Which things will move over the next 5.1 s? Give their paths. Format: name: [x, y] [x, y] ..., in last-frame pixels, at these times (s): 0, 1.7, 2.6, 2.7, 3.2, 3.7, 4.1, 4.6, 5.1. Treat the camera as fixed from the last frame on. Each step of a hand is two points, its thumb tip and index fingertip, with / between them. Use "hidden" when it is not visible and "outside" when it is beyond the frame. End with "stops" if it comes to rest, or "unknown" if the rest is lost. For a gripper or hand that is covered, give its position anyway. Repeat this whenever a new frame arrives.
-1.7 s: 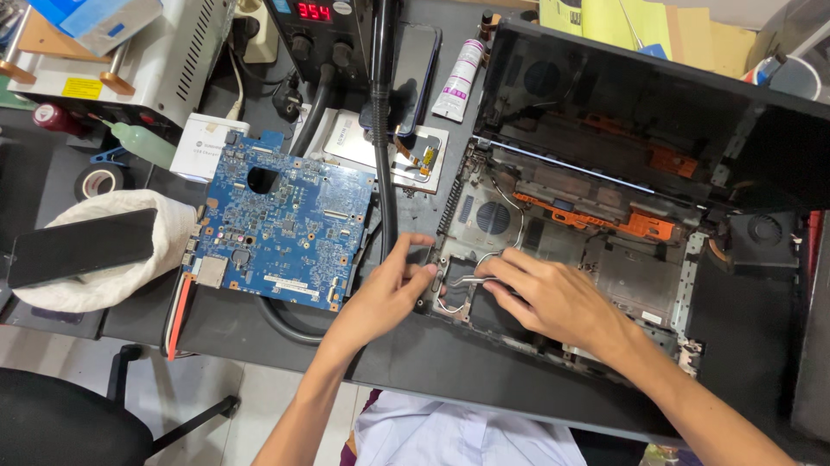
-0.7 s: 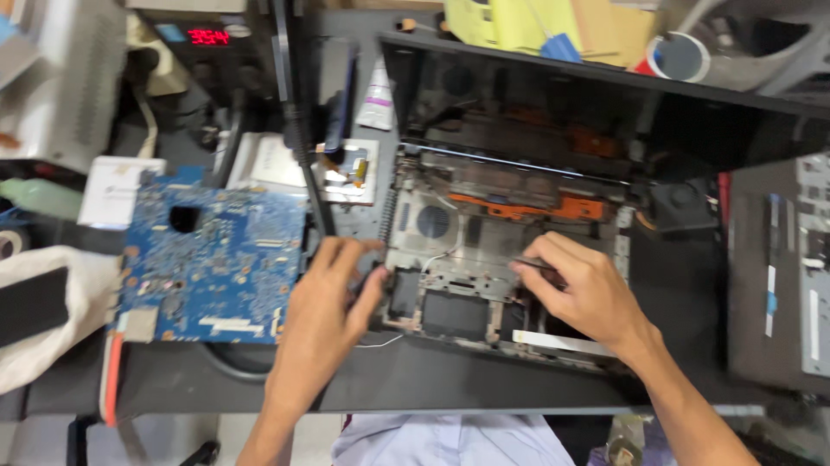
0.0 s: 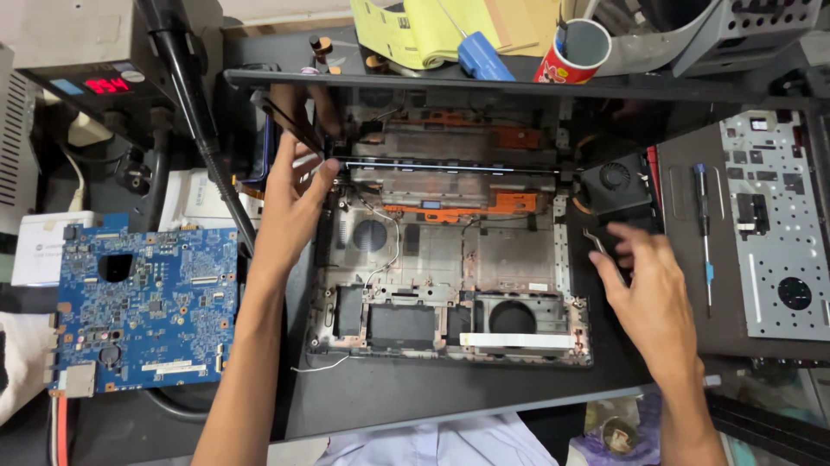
blue laptop motherboard: [147, 308] [147, 308] [168, 310] [218, 350] [432, 290] [453, 285] [454, 288] [457, 282] [452, 288]
black cooling fan with copper heat pipe: [616, 184] [616, 184] [616, 184] [616, 184] [616, 184] [616, 184] [616, 184] [616, 184] [592, 176]
left hand: [337, 163]/[319, 135] [199, 263]/[120, 236] [226, 350]/[60, 249] [227, 406]/[124, 255] [335, 247]/[371, 239] [396, 259]/[372, 213] [430, 273]/[399, 218] [446, 273]/[429, 218] [417, 282]/[404, 234]
right hand: [598, 255]/[615, 226] [511, 222]/[532, 209] [492, 261]/[496, 248] [482, 267]/[479, 241] [521, 272]/[509, 256] [531, 264]/[536, 241] [565, 259]/[575, 234] [596, 232]/[625, 188] [588, 218]/[600, 148]

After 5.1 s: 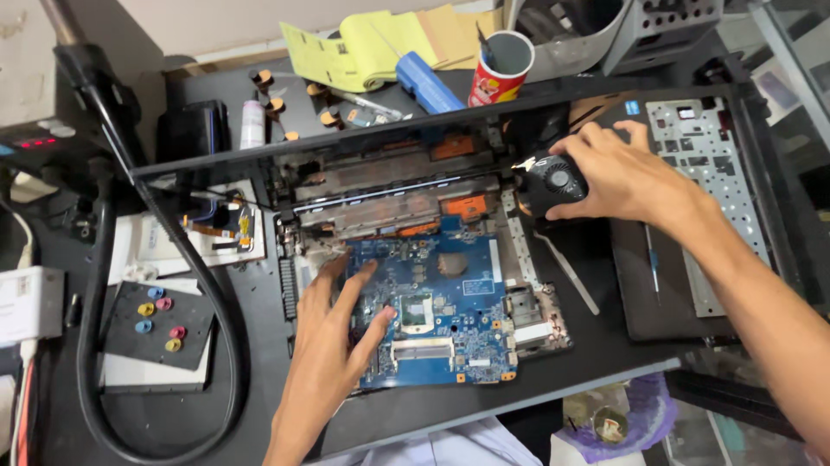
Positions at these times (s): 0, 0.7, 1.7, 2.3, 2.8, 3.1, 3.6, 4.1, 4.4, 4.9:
black cooling fan with copper heat pipe: [555, 183] [633, 180] [476, 277] [463, 269] stops
thin blue-capped screwdriver: [651, 252] [651, 252] [651, 252] [651, 252] [651, 252] [651, 252] [673, 221] [501, 303] [500, 305] [502, 311]
left hand: [391, 313]/[372, 265] [358, 301]/[341, 263] [380, 338]/[380, 314] [399, 334]/[393, 321] [405, 333]/[403, 314] [417, 322]/[415, 305] [418, 333]/[420, 311] [429, 331]/[429, 315] stops
right hand: [555, 224]/[559, 154] [638, 175]/[667, 143] [476, 264]/[469, 248] [463, 250]/[461, 223] [547, 223]/[551, 210] [633, 201]/[658, 175] [659, 224]/[692, 204] [507, 312]/[553, 290] [504, 318]/[546, 295] [502, 323]/[545, 303]

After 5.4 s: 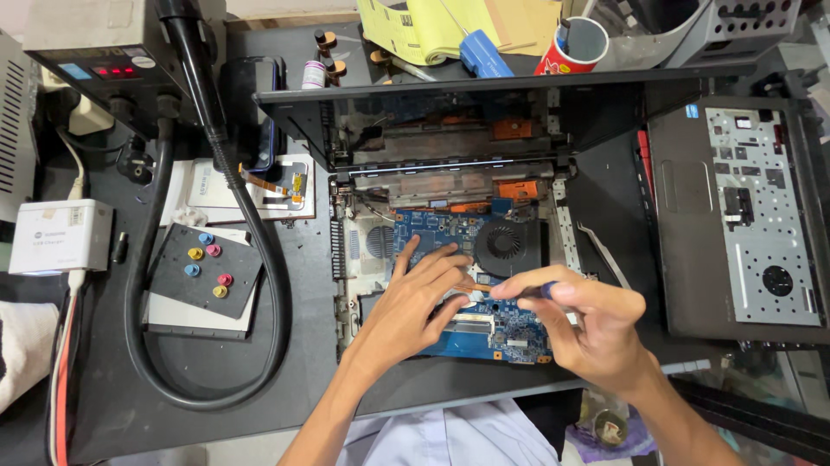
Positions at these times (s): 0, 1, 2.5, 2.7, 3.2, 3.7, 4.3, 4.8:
thin blue-capped screwdriver: [523, 293] [519, 297] [527, 291] [533, 288] [485, 293] [484, 295] [470, 310] [465, 295]
left hand: [466, 302]/[471, 288] [468, 302]/[466, 289] [455, 303]/[443, 286] [443, 308]/[431, 287] [437, 307]/[432, 296] stops
right hand: [530, 305]/[559, 281] [529, 315]/[550, 296] [548, 302]/[594, 271] [545, 300]/[603, 276] [500, 307]/[534, 282] [498, 304]/[532, 288] [471, 322]/[487, 300] [475, 307]/[503, 280]

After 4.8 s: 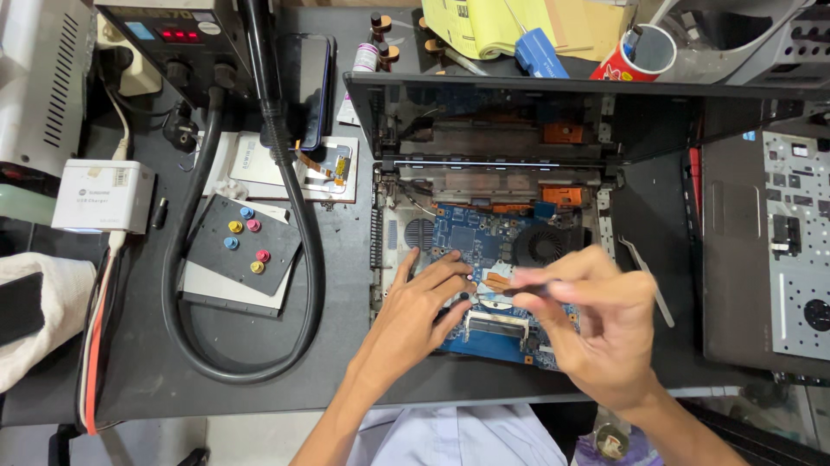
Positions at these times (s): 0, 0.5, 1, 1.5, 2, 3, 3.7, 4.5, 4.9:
blue laptop motherboard: [501, 285] [501, 285] [501, 285] [501, 285] [501, 285] [513, 287] [515, 289] [532, 236] [526, 236]
black cooling fan with copper heat pipe: [547, 246] [547, 246] [547, 246] [547, 246] [547, 246] [547, 246] [561, 263] [571, 237] [567, 249]
thin blue-capped screwdriver: [519, 291] [509, 292] [507, 290] [502, 298] [512, 303] [690, 185] stops
left hand: [467, 307]/[472, 289] [468, 307]/[469, 291] [465, 307]/[468, 291] [466, 306]/[469, 290] [466, 308]/[468, 291] [446, 236]/[440, 199] [448, 241]/[431, 193] [409, 256]/[407, 242] [439, 262]/[438, 210]
right hand: [524, 305]/[563, 279] [521, 310]/[545, 288] [521, 315]/[542, 294] [511, 318]/[527, 297] [504, 321]/[535, 300] [668, 251]/[659, 229] [594, 254]/[601, 220] [621, 246]/[653, 210] [595, 256]/[628, 221]

